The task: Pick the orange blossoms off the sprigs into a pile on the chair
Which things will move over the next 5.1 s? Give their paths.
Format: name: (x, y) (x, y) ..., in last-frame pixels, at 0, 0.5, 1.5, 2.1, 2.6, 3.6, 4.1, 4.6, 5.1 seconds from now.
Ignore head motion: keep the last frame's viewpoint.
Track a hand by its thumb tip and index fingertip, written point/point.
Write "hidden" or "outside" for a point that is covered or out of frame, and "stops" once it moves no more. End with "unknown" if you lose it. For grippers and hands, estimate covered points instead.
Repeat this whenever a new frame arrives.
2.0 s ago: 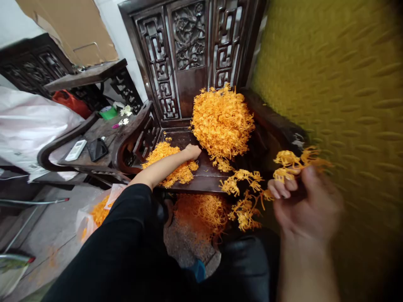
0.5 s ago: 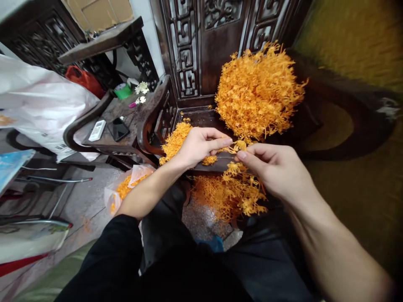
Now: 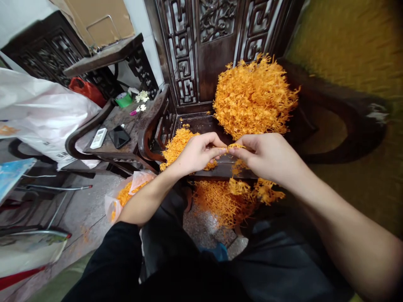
orange blossom sprig: (246, 172) (246, 163) (240, 179) (236, 165) (234, 159) (240, 171) (241, 168) (240, 166) (243, 166)
left hand: (234, 151)/(224, 151) (188, 134)/(190, 132) (187, 120)/(189, 119) (227, 145)/(228, 135) (229, 147)/(224, 147) (208, 122)/(202, 134) (190, 138)/(199, 133) (197, 134)/(205, 127) (200, 132)/(206, 125)
right hand: (222, 151)/(242, 160) (234, 141)/(251, 153) (227, 157)/(230, 168) (230, 150)/(231, 155) (237, 146)/(237, 155) (222, 157)/(227, 162) (234, 141)/(230, 140) (235, 140)/(227, 139) unknown

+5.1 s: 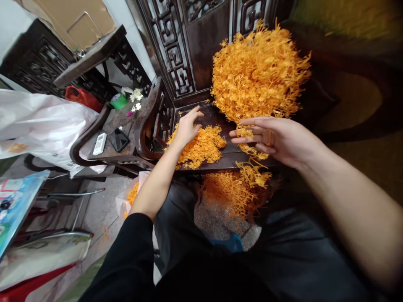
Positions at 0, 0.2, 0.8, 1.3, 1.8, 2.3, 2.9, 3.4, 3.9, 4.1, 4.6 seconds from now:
orange blossom sprig: (248, 156) (249, 156) (230, 154) (236, 160) (229, 151) (232, 149) (240, 153) (234, 150) (234, 152) (231, 149) (240, 142)
left hand: (198, 124)/(204, 116) (209, 119)/(211, 115) (216, 130)/(212, 128) (188, 124)/(191, 120) (235, 145)/(232, 136) (228, 129)/(222, 134) (197, 126)/(200, 125) (227, 133)/(226, 128) (206, 131)/(211, 124) (229, 142)/(229, 139) (207, 126)/(209, 123)

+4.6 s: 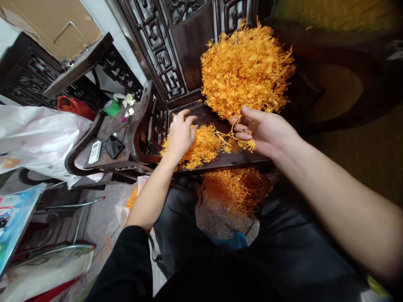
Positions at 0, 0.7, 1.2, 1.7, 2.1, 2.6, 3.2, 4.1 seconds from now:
orange blossom sprig: (233, 140) (233, 127) (238, 137) (245, 123) (200, 107) (216, 120) (215, 123) (217, 126)
left hand: (199, 127)/(201, 123) (251, 144)/(238, 148) (188, 129)/(190, 127) (210, 112)/(223, 134) (199, 115)/(191, 113) (221, 126)/(210, 129) (217, 130)/(201, 104) (195, 101)/(190, 118)
right hand: (240, 110)/(244, 115) (257, 92)/(255, 108) (263, 101)/(268, 106) (262, 97)/(263, 115) (233, 178)/(205, 147) (215, 121)/(219, 124) (215, 128)/(219, 131) (208, 130)/(220, 139)

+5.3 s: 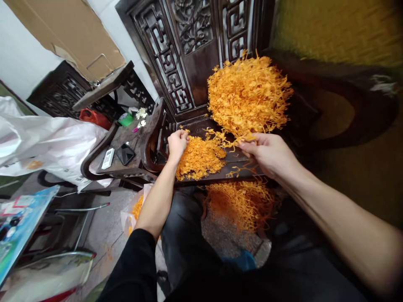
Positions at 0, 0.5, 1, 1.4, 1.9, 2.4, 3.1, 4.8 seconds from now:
orange blossom sprig: (228, 141) (229, 144) (228, 146) (230, 147) (237, 146) (229, 146) (259, 145) (241, 155)
left hand: (189, 132)/(191, 135) (200, 134)/(201, 134) (215, 139)/(217, 133) (220, 147)/(219, 145) (196, 143)/(193, 145) (223, 143)/(221, 145) (178, 130)/(182, 134) (211, 137)/(210, 126)
right hand: (232, 142)/(241, 149) (230, 144)/(244, 153) (229, 148)/(242, 155) (229, 149)/(240, 156) (233, 149)/(241, 156) (230, 147)/(235, 151) (249, 137)/(257, 141) (236, 159)/(245, 160)

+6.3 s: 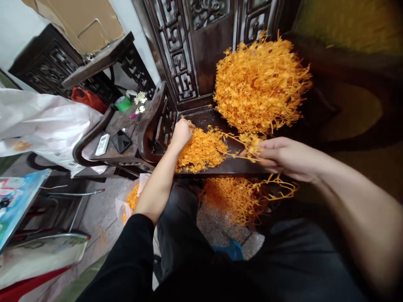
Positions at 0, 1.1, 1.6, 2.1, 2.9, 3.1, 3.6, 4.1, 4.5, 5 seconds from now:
orange blossom sprig: (253, 151) (243, 161) (238, 157) (285, 149) hidden hidden hidden hidden hidden hidden
orange blossom sprig: hidden hidden hidden hidden hidden hidden (292, 16) (283, 2) (225, 158) (255, 162)
left hand: (192, 128)/(195, 127) (196, 133)/(199, 132) (237, 154)/(238, 155) (200, 132)/(203, 129) (190, 129)/(193, 133) (196, 130)/(199, 134) (280, 95)/(261, 75) unknown
right hand: (245, 153)/(263, 159) (242, 162)/(257, 167) (233, 153)/(245, 163) (272, 125)/(270, 133) (248, 174)/(246, 174) (253, 109)/(260, 97) outside unknown

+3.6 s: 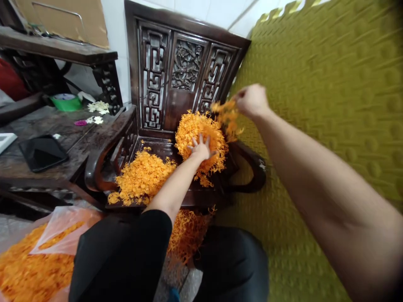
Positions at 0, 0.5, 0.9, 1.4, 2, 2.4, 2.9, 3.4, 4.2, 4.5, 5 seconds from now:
orange blossom sprig: (228, 117) (246, 126) (192, 195) (209, 199) (198, 208) (206, 208) (208, 218) (205, 205) (214, 219) (219, 219) (229, 217)
right hand: (228, 102)/(231, 110) (269, 105)/(260, 105) (197, 186)/(198, 172) (214, 170)/(219, 170) (195, 186)/(195, 186) (222, 167)/(224, 177) (203, 182)/(199, 183) (209, 166)/(207, 169) (205, 188)/(204, 190) (206, 187)/(205, 191) (213, 184)/(210, 190)

